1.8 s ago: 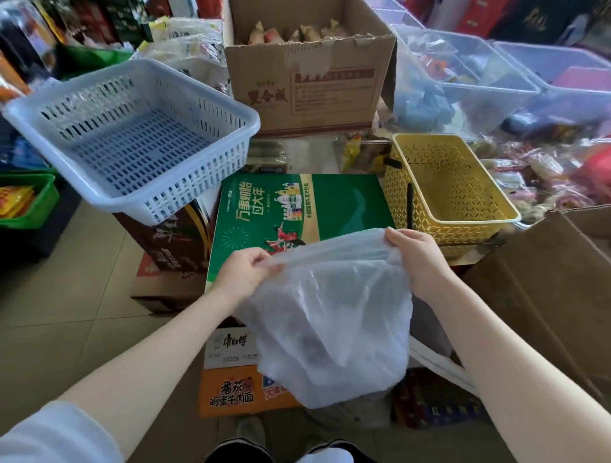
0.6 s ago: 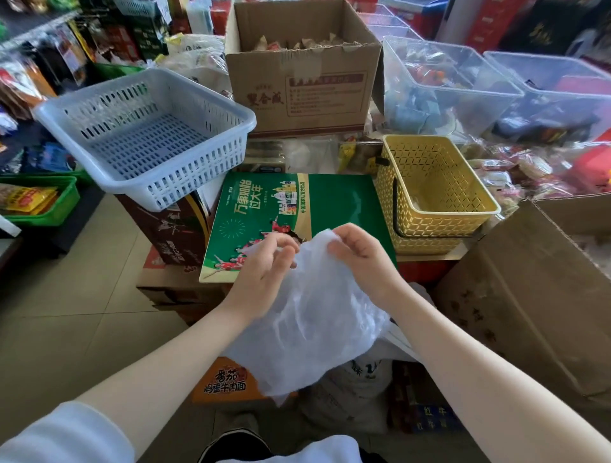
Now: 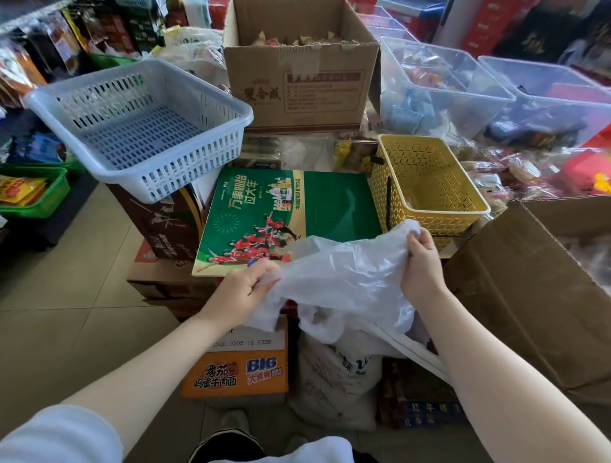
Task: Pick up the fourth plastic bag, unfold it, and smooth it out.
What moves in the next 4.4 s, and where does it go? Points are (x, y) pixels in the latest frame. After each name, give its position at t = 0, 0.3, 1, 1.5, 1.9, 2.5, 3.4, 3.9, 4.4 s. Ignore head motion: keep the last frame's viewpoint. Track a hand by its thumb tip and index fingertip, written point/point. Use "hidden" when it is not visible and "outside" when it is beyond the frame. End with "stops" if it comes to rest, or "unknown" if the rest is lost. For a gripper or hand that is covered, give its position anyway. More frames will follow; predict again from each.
translucent white plastic bag: (344, 282) (336, 300) (332, 300) (316, 301) (292, 305) (340, 315) (304, 298) (304, 311) (312, 308)
left hand: (280, 275)/(281, 282) (284, 307)/(276, 305) (285, 283)/(264, 306) (311, 240)/(302, 257) (260, 250)/(263, 258) (339, 256)/(328, 259) (228, 236)/(242, 235) (299, 236)/(297, 236) (285, 263)/(279, 274)
right hand: (406, 235)/(405, 237) (398, 236)/(397, 235) (394, 229)/(386, 236) (331, 240)/(333, 243) (357, 260)/(358, 269) (343, 225)/(333, 233) (385, 289)/(391, 272) (298, 249)/(307, 250) (340, 233)/(346, 248)

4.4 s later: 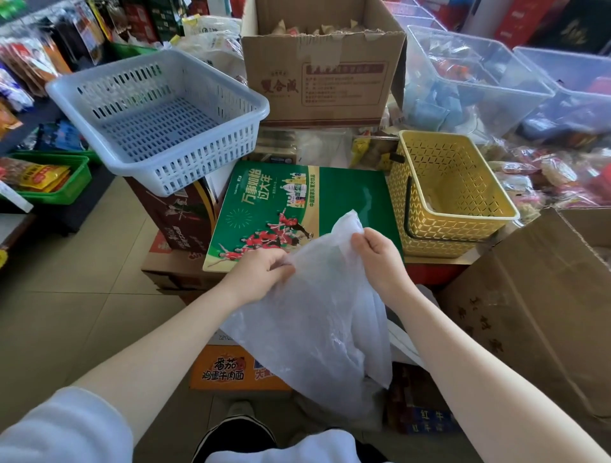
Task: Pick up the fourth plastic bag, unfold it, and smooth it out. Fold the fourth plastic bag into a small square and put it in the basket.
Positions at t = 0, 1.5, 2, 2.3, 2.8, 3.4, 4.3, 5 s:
translucent white plastic bag: (322, 313) (248, 252) (225, 243) (221, 243) (213, 239) (271, 265) (288, 223) (276, 227)
left hand: (296, 264)/(289, 276) (259, 182)/(256, 197) (230, 173)/(224, 189) (225, 180)/(225, 193) (205, 166)/(207, 179) (284, 234)/(274, 230) (280, 164)/(281, 169) (251, 234)/(249, 211)
right hand: (355, 236)/(361, 252) (296, 211)/(296, 206) (278, 231)/(274, 232) (277, 224)/(270, 231) (251, 241)/(276, 254) (285, 240)/(300, 247) (319, 202)/(318, 195) (283, 230)/(293, 222)

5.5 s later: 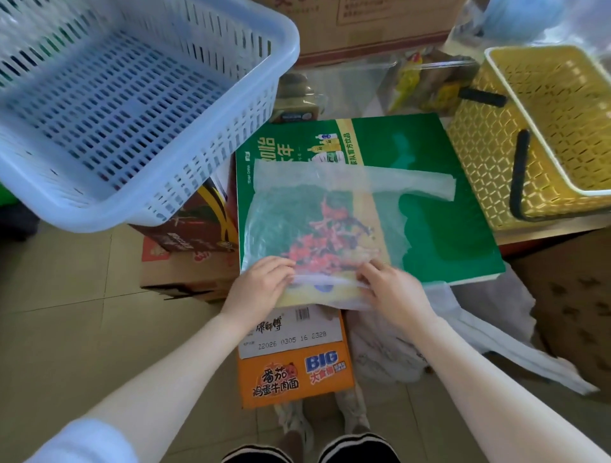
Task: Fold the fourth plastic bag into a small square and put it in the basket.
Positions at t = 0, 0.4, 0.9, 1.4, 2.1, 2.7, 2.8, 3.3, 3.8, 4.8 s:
translucent white plastic bag: (327, 239) (321, 225) (334, 221) (326, 227) (316, 257) (347, 261) (346, 259) (351, 256) stops
left hand: (292, 278)/(292, 276) (288, 278)/(286, 258) (286, 278)/(290, 246) (292, 298)/(283, 259) (257, 299)/(262, 289) (271, 242)/(264, 256) (271, 245)/(263, 233) (327, 251)/(311, 215) (337, 266)/(317, 210) (369, 271)/(353, 252)
right hand: (366, 290)/(365, 280) (450, 249)/(446, 241) (430, 279)/(422, 242) (368, 287)/(376, 256) (379, 311)/(368, 298) (392, 237)/(401, 249) (393, 236)/(400, 247) (395, 228)/(406, 245) (325, 238)/(335, 204) (416, 258)/(429, 246)

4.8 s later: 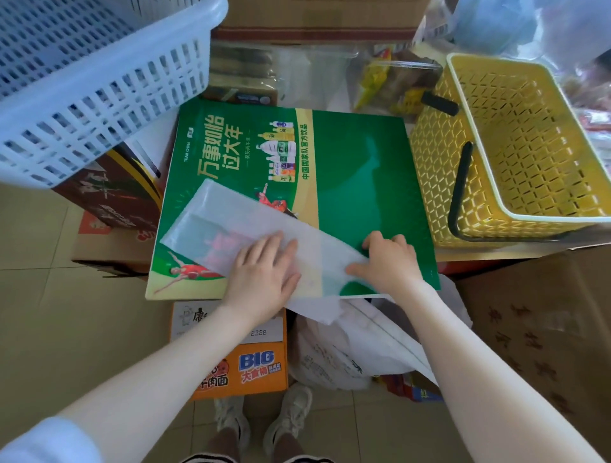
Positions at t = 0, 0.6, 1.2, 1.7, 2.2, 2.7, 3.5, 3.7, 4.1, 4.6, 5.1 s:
translucent white plastic bag: (282, 250) (325, 255) (315, 224) (314, 224) (313, 226) (314, 224) (313, 224) (321, 237) (320, 240) (320, 236) (314, 237)
left hand: (294, 271)/(286, 249) (342, 286)/(355, 253) (300, 253)/(292, 261) (319, 251)/(307, 229) (334, 264)/(304, 216) (315, 266)/(308, 223) (292, 289)/(292, 247) (285, 261)/(291, 257) (286, 238)/(279, 244) (289, 236)/(300, 215) (299, 251)/(296, 217)
right hand: (351, 263)/(368, 252) (382, 291)/(362, 293) (347, 208)/(350, 227) (354, 212)/(355, 213) (318, 218)/(320, 191) (333, 220)/(323, 196) (349, 266)/(343, 256) (346, 274)/(340, 262) (354, 240)/(349, 241) (354, 223)/(358, 234) (296, 240)/(310, 228)

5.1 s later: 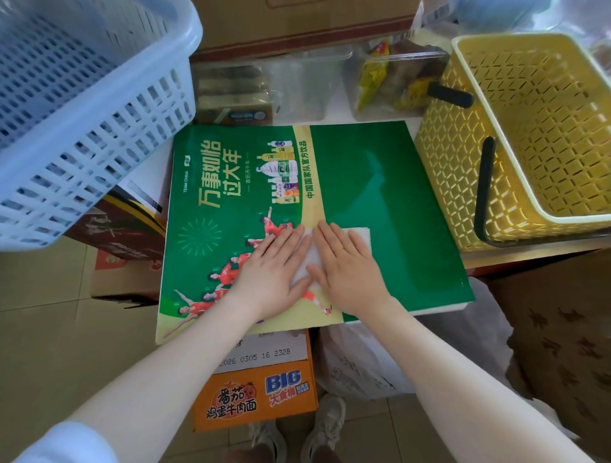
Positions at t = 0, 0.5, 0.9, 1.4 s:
translucent white plastic bag: (327, 256) (326, 258) (324, 260) outside
left hand: (312, 275)/(305, 237) (308, 280)/(300, 228) (310, 280)/(293, 229) (415, 209)/(414, 180)
right hand: (307, 263)/(321, 245) (348, 246)/(350, 216) (335, 252)/(351, 241) outside

